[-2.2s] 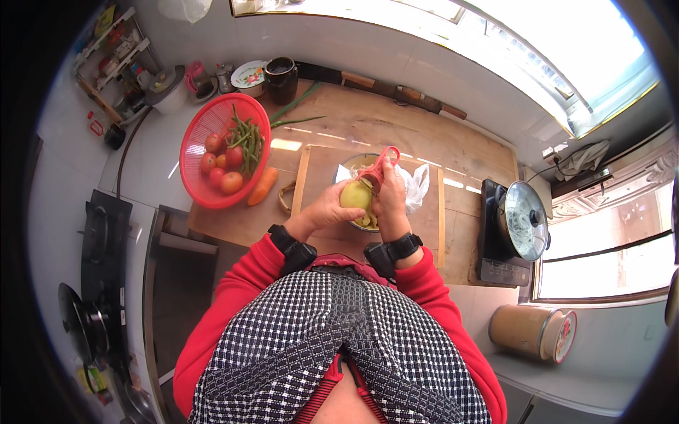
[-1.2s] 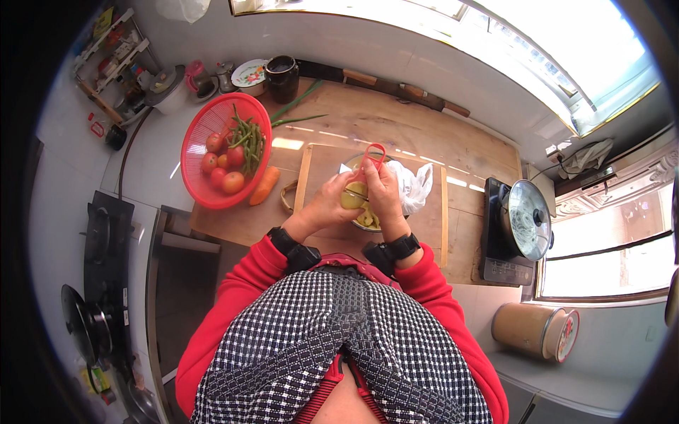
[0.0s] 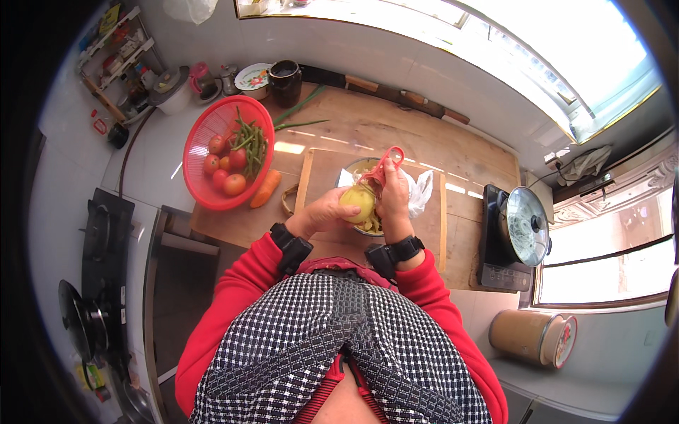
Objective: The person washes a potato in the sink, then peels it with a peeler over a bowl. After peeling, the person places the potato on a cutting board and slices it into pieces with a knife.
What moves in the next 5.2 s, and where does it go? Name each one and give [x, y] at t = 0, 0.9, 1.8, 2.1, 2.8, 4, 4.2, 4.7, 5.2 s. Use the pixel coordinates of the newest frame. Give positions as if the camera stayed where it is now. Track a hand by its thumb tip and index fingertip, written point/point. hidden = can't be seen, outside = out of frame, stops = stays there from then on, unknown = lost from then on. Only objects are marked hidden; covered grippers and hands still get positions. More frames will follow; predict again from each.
left hand: [360, 208]/[372, 192] [363, 224]/[364, 194] [365, 227]/[372, 200] [368, 224]/[368, 189] [364, 227]/[366, 193] [363, 223]/[368, 192] [365, 217]/[368, 187] [365, 215]/[362, 184] [364, 212]/[357, 180]
right hand: [387, 162]/[374, 167] [400, 157]/[390, 163] [379, 163]/[370, 168] [394, 162]/[384, 166] [394, 156]/[385, 162] [399, 160]/[387, 163] [400, 161]/[387, 163] [390, 165]/[378, 169] [384, 165]/[373, 170]

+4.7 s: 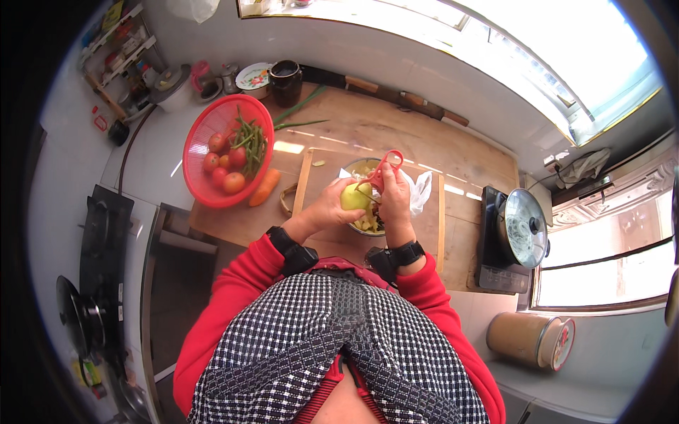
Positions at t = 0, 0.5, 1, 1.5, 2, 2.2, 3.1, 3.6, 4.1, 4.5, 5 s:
peeled yellow potato: [355, 196] [356, 196] [355, 197] [339, 199] [298, 184] [255, 169] [246, 172] stops
red vegetable peeler: [382, 173] [375, 172] [392, 168] [389, 174] [364, 176] [354, 176] [357, 213] [405, 255] [386, 249] [377, 253] [375, 255]
left hand: [363, 214]/[360, 184] [362, 211]/[356, 180] [358, 208]/[361, 188] [344, 210]/[348, 187] [301, 194]/[299, 171] [266, 177]/[251, 157] [272, 191]/[274, 183] [375, 262]/[391, 252] [356, 260]/[358, 254] [350, 256]/[353, 247] [361, 258]/[358, 256]
right hand: [389, 165]/[377, 169] [383, 165]/[372, 170] [401, 160]/[389, 163] [392, 164]/[379, 168] [371, 163]/[360, 171] [363, 163]/[352, 171] [358, 211]/[351, 216] [406, 250]/[402, 251] [387, 248]/[384, 246] [381, 256]/[385, 255] [378, 257]/[383, 255]

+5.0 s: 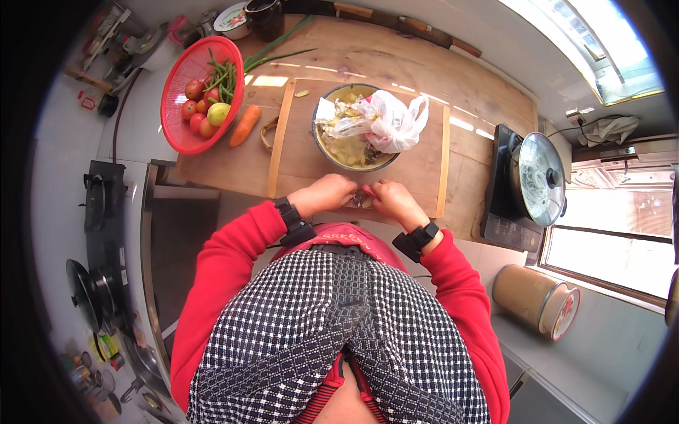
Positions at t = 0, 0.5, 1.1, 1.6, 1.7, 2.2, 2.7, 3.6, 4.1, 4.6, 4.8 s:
red vegetable peeler: [367, 193] [377, 191] [392, 151] [400, 155] [397, 155] [402, 125] [384, 115] [383, 119] [382, 129] [363, 139] [371, 149]
left hand: [351, 196]/[348, 194] [347, 191]/[346, 188] [332, 131]/[331, 127] [303, 97]/[301, 96] [304, 97]/[301, 96] [333, 118]/[337, 114] [348, 125]/[352, 118] [350, 112]/[361, 111] [354, 119]/[366, 118] [343, 138]/[350, 135] [347, 146]/[354, 143]
right hand: [371, 196]/[376, 193] [376, 200]/[379, 193] [387, 149]/[387, 138] [397, 152]/[394, 142] [396, 153]/[392, 142] [401, 123]/[393, 111] [392, 106]/[380, 99] [389, 117]/[382, 106] [383, 130]/[382, 116] [359, 143]/[361, 128] [366, 149]/[368, 135]

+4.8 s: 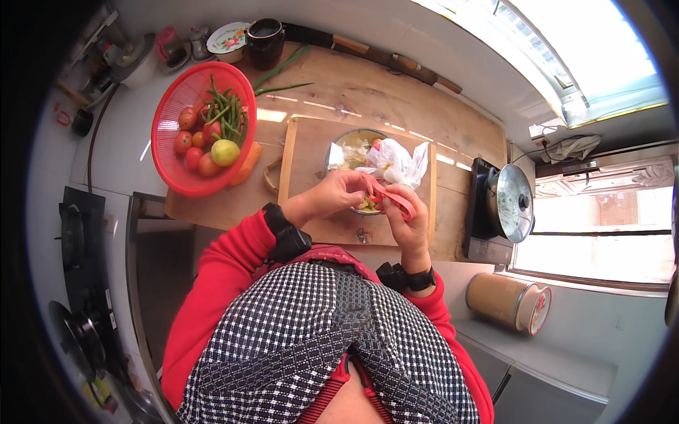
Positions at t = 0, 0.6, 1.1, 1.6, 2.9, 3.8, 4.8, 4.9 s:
red vegetable peeler: [389, 198] [436, 184] [405, 200] [401, 196] [459, 155] [465, 148] [446, 158] [442, 169]
metal bowl with peels and a plastic bag: [366, 170] [366, 170] [366, 170] [362, 171] [444, 128] [454, 124] stops
left hand: [364, 193]/[370, 191] [348, 180]/[351, 170] [339, 187]/[343, 173] [340, 189]/[339, 173] [359, 115]/[359, 120] [443, 130]/[443, 130] [440, 136]/[437, 133] [434, 134]/[431, 132]
right hand: [389, 200]/[390, 188] [451, 176]/[440, 172] [416, 187]/[407, 186] [412, 176]/[396, 168] [478, 162]/[467, 158] [459, 150]/[459, 144] [448, 165]/[443, 164] [447, 175]/[442, 173]

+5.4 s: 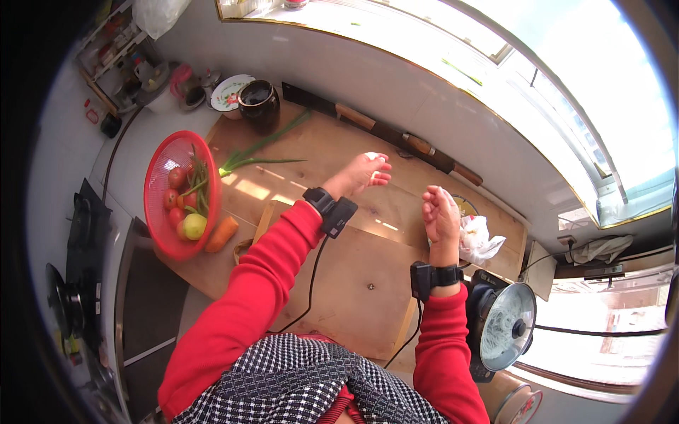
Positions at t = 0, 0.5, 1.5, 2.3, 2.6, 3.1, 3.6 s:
cleaver with wooden handle: [327, 107] [327, 109] [333, 245] [328, 259] stops
left hand: [382, 160]/[385, 160] [340, 112]/[347, 118] [336, 286]/[343, 284] [444, 253]/[438, 253] [440, 223]/[438, 226] [442, 232]/[433, 229] [417, 258]/[414, 245]
right hand: [436, 192]/[429, 190] [376, 127]/[374, 129] [452, 259]/[433, 242] [479, 254]/[464, 234] [481, 249]/[467, 231] [461, 247]/[450, 239] [445, 254]/[437, 233]

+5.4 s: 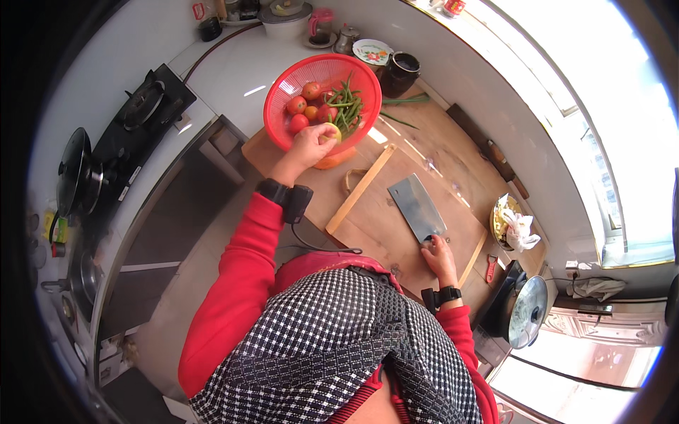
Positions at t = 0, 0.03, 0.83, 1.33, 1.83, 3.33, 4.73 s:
peeled yellow potato: [330, 134] [329, 136] [322, 131] [332, 126] [408, 222] [415, 226] [413, 226]
cleaver with wooden handle: [420, 214] [420, 213] [438, 246] [444, 246] [446, 244] [430, 239] [429, 234]
left hand: [335, 147]/[334, 139] [334, 142]/[331, 129] [327, 135]/[318, 119] [334, 130]/[330, 117] [401, 230]/[403, 210] [399, 233]/[407, 225] [398, 232]/[406, 225]
right hand: [426, 247]/[433, 236] [425, 248]/[433, 236] [442, 275]/[443, 266] [439, 278]/[443, 268] [440, 277]/[443, 263] stops

